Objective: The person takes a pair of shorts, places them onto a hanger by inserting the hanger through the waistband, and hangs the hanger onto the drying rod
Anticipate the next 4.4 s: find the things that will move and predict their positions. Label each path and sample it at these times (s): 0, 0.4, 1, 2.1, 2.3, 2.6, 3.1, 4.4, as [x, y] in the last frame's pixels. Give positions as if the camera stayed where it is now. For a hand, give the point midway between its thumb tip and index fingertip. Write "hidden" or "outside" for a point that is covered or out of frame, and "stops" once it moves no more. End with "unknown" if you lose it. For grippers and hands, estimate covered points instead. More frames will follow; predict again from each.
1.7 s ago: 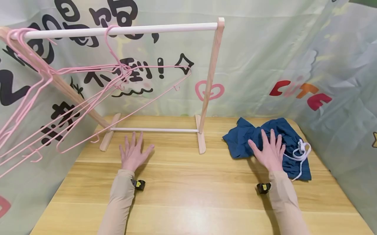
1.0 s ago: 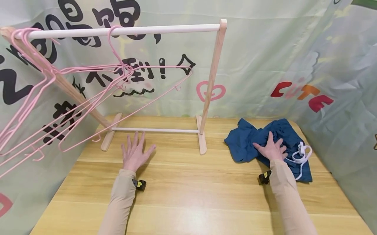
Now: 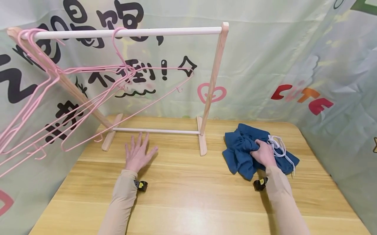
blue shorts with white drawstring: [257, 151] [249, 148] [213, 164] [206, 172] [206, 172] [206, 172] [206, 173] [210, 119]
left hand: [155, 140] [156, 139] [168, 142] [186, 146] [186, 144] [189, 145] [188, 149] [161, 88]
right hand: [258, 151] [255, 144] [219, 162] [252, 148] [254, 156] [249, 160] [243, 157] [272, 90]

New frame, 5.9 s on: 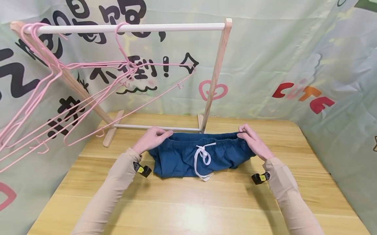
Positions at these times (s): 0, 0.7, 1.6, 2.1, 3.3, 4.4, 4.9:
pink clothes hanger: [130, 74] [130, 74] [130, 74] [130, 74] [130, 73] [118, 67] [127, 83]
left hand: [170, 139] [172, 132] [165, 133] [117, 108] [101, 100] [86, 98] [91, 110]
right hand: [243, 134] [245, 128] [233, 130] [236, 129] [236, 130] [239, 128] [246, 128]

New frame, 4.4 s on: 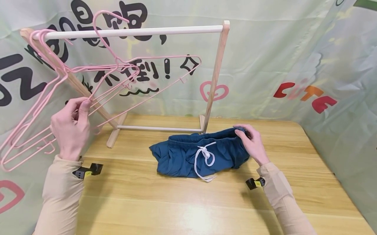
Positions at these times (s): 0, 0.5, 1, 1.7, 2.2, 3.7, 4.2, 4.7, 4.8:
pink clothes hanger: [121, 70] [129, 85] [125, 89] [136, 102] [156, 116] [182, 122] [174, 115] [184, 118] [185, 118]
left hand: [90, 100] [95, 111] [93, 115] [101, 120] [118, 123] [142, 122] [132, 113] [142, 109] [142, 108]
right hand: [239, 128] [246, 128] [248, 127] [248, 127] [247, 127] [238, 125] [239, 127] stops

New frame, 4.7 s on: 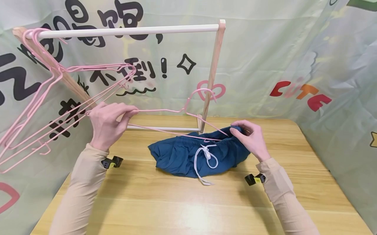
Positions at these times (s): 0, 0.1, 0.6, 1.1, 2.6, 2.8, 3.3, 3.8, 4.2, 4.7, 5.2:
blue shorts with white drawstring: [200, 155] [200, 155] [200, 155] [200, 155] [206, 155] [208, 155] [211, 155] [210, 155] [210, 154] [205, 149] [199, 146]
pink clothes hanger: [181, 117] [182, 117] [187, 118] [198, 123] [215, 125] [218, 124] [230, 122] [233, 122] [235, 123] [235, 123] [235, 126]
left hand: [138, 108] [139, 107] [145, 106] [159, 115] [181, 123] [183, 121] [185, 139] [188, 147] [176, 143] [164, 131] [159, 126]
right hand: [235, 127] [235, 127] [235, 127] [232, 127] [220, 123] [223, 122] [234, 118] [237, 118] [239, 120] [240, 122] [240, 125]

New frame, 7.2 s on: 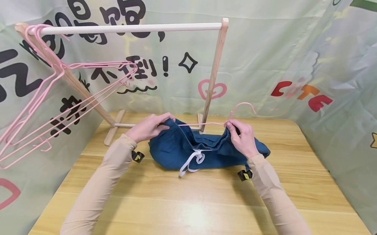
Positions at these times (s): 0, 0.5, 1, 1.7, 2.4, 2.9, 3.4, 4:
blue shorts with white drawstring: [206, 151] [206, 150] [202, 147] [196, 141] [194, 138] stops
pink clothes hanger: [226, 125] [217, 123] [215, 121] [202, 117] [196, 112] [193, 108] [197, 106] [197, 105]
left hand: [176, 125] [181, 125] [180, 124] [166, 122] [157, 116] [155, 113] [152, 120] [142, 119]
right hand: [229, 124] [220, 121] [218, 119] [229, 117] [243, 123] [246, 121] [253, 121] [253, 121]

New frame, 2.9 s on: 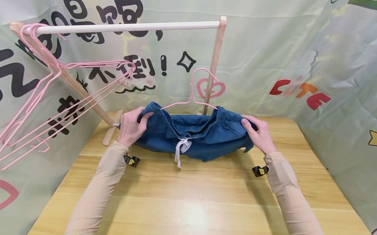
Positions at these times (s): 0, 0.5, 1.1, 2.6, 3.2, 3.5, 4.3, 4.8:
blue shorts with white drawstring: [192, 134] [194, 134] [193, 134] [146, 123] [132, 115] [130, 111] [125, 110] [118, 108]
pink clothes hanger: [191, 108] [195, 105] [195, 104] [134, 83] [115, 70] [108, 67] stops
left hand: [153, 112] [150, 120] [141, 118] [72, 112] [54, 111] [49, 111] stops
right hand: [244, 120] [252, 120] [252, 119] [244, 119] stops

